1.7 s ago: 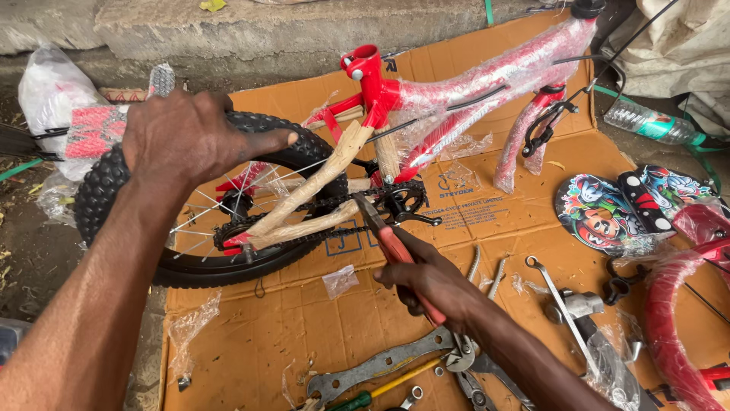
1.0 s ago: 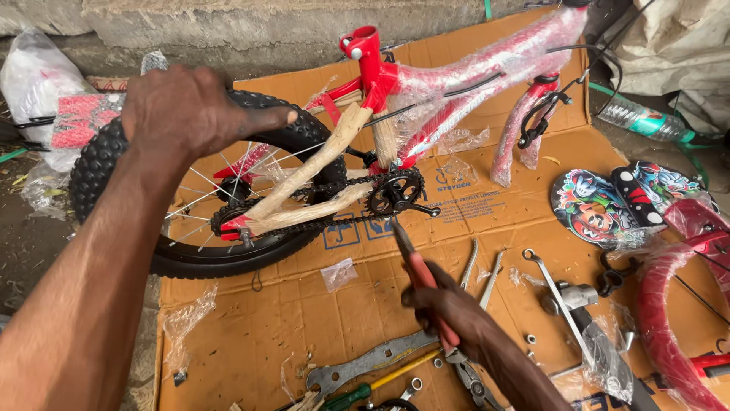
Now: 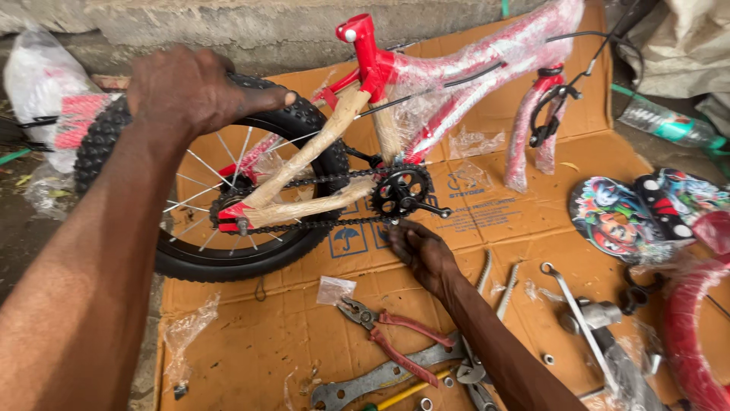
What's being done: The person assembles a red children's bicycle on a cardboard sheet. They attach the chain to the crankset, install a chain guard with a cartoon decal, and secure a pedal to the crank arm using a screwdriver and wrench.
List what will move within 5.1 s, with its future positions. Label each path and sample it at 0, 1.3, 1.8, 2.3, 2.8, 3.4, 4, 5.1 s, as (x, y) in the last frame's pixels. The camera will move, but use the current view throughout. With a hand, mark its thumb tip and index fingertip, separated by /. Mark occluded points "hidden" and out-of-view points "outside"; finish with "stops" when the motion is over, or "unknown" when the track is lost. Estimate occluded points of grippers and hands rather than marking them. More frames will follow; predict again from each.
red children's bicycle frame with rear wheel: (333, 129) (348, 148) (348, 148) (345, 154) (344, 153) (339, 159) (345, 158) (342, 152)
red-handled pliers: (386, 330) (386, 330) (386, 330) (386, 330) (386, 330) (386, 330) (382, 331) (445, 206)
left hand: (284, 105)/(212, 96) (286, 157)/(218, 104) (284, 160)/(218, 105) (285, 159)/(220, 107) (285, 158)/(220, 103) (283, 163)/(215, 102) (281, 164)/(218, 108) (284, 155)/(215, 97)
right hand: (411, 230)/(398, 222) (410, 162)/(415, 164) (409, 165)/(411, 163) (412, 165)/(405, 169) (411, 166)/(411, 164) (423, 201)/(412, 196) (381, 367)/(393, 317) (451, 210)/(452, 186)

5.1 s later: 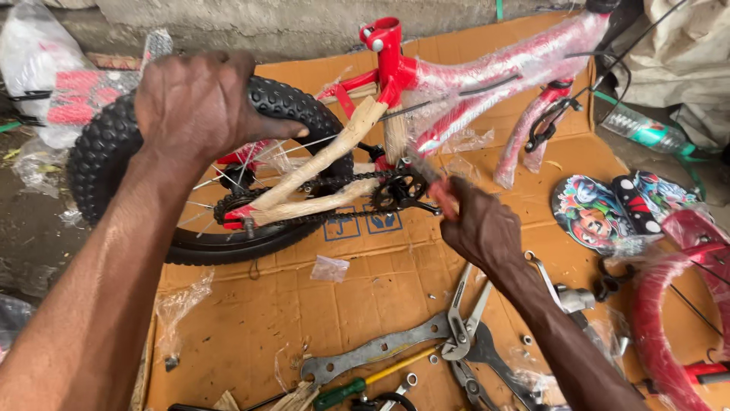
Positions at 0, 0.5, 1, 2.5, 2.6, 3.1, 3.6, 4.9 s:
red children's bicycle frame with rear wheel: (348, 137) (347, 139) (345, 115) (327, 154) stops
red-handled pliers: (440, 192) (472, 267) (469, 255) stops
left hand: (294, 136)/(231, 77) (296, 141)/(231, 81) (326, 150)/(298, 137) (339, 185)/(305, 154) (341, 186)/(305, 155) (348, 188)/(306, 159) (351, 191)/(306, 160) (353, 193)/(307, 160)
right hand: (445, 196)/(447, 175) (459, 241)/(478, 217) (449, 102)/(423, 111) (399, 215)/(391, 217) (393, 218)/(397, 215) (400, 221)/(397, 220) (394, 219)/(398, 216) (405, 218)/(393, 224)

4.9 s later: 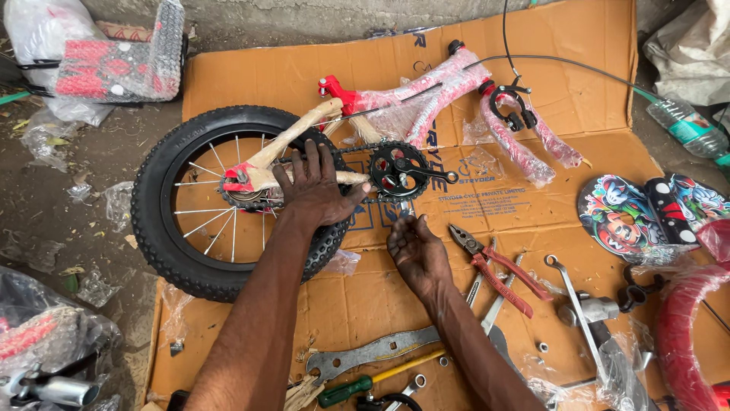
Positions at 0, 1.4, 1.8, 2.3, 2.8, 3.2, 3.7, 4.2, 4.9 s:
red-handled pliers: (488, 259) (488, 259) (488, 259) (488, 259) (481, 260) (457, 262) (459, 242) (461, 207) (451, 265)
right hand: (424, 216)/(410, 221) (417, 215)/(407, 214) (420, 216)/(407, 218) (412, 242)/(410, 244) (469, 267)/(490, 248) (448, 269)/(441, 250) (456, 241)/(446, 243) (453, 214)/(454, 222) (456, 254)/(431, 255)

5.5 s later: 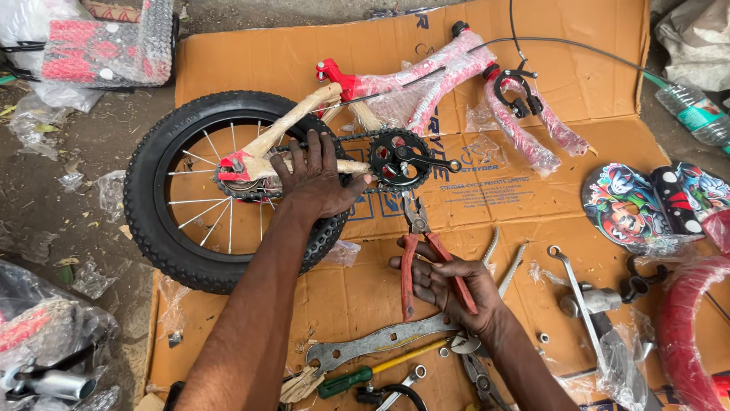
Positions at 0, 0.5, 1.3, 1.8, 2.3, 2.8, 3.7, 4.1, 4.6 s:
red children's bicycle frame with rear wheel: (340, 131) (340, 133) (339, 133) (340, 132) (341, 127) (338, 121) (343, 129) (354, 126) (356, 130)
red-handled pliers: (425, 247) (426, 247) (409, 250) (423, 254) (421, 260) (413, 251) (430, 306) stops
right hand: (440, 267)/(409, 242) (442, 233)/(392, 243) (397, 249)/(388, 249) (414, 249)/(394, 253) (419, 262)/(411, 260) (408, 251)/(399, 250) (510, 265)/(520, 250) (663, 321)/(666, 295) outside

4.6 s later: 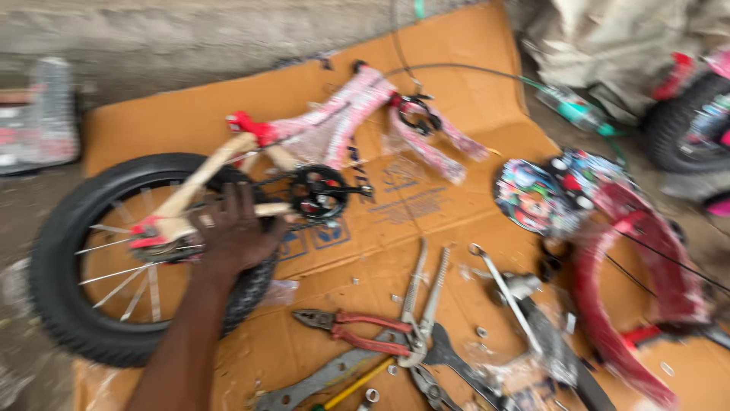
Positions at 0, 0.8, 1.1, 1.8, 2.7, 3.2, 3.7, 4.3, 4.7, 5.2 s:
red children's bicycle frame with rear wheel: (258, 177) (232, 169) stops
red and black chain guard with cartoon decal: hidden (525, 244) (343, 272) (240, 215) (246, 208) (243, 208) (239, 208) (227, 209) (232, 210) (238, 204)
left hand: (291, 217)/(244, 185) (271, 216)/(278, 231) (242, 338)/(272, 305) (114, 207)/(104, 191) (131, 202)/(116, 209) (284, 246)/(264, 203) (305, 198)/(264, 153) (305, 175)/(272, 154) (294, 172)/(272, 154) (273, 168)/(240, 149)
right hand: (619, 268)/(632, 259) (573, 224)/(562, 211) (405, 226)/(381, 221) (355, 216)/(350, 221) (356, 217)/(353, 218) (357, 218)/(353, 215) (360, 224)/(354, 212) (360, 292)/(345, 279) (354, 280)/(355, 275) (358, 273)/(358, 269)

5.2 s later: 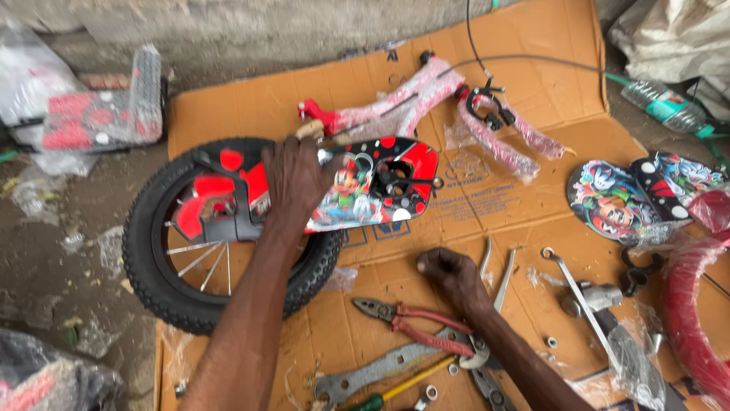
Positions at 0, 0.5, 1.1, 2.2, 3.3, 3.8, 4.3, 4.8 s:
red and black chain guard with cartoon decal: (314, 190) (312, 202) (306, 206) (307, 208) (307, 209) (313, 206) (310, 203) (307, 208)
small silver screw: (421, 266) (420, 215) (420, 210) hidden hidden hidden hidden hidden
left hand: (349, 156)/(319, 136) (330, 162)/(303, 153) (375, 232)/(373, 196) (374, 231)/(375, 198) (375, 237)/(378, 198) (382, 231)/(378, 194) (378, 228)/(374, 195) (376, 233)/(375, 198)
right hand: (422, 267)/(421, 264) (421, 212)/(419, 213) (424, 210)/(421, 211) (405, 227)/(408, 223) (403, 232)/(408, 225) (409, 227)/(412, 221) (407, 225)/(409, 219) (403, 222)/(409, 220)

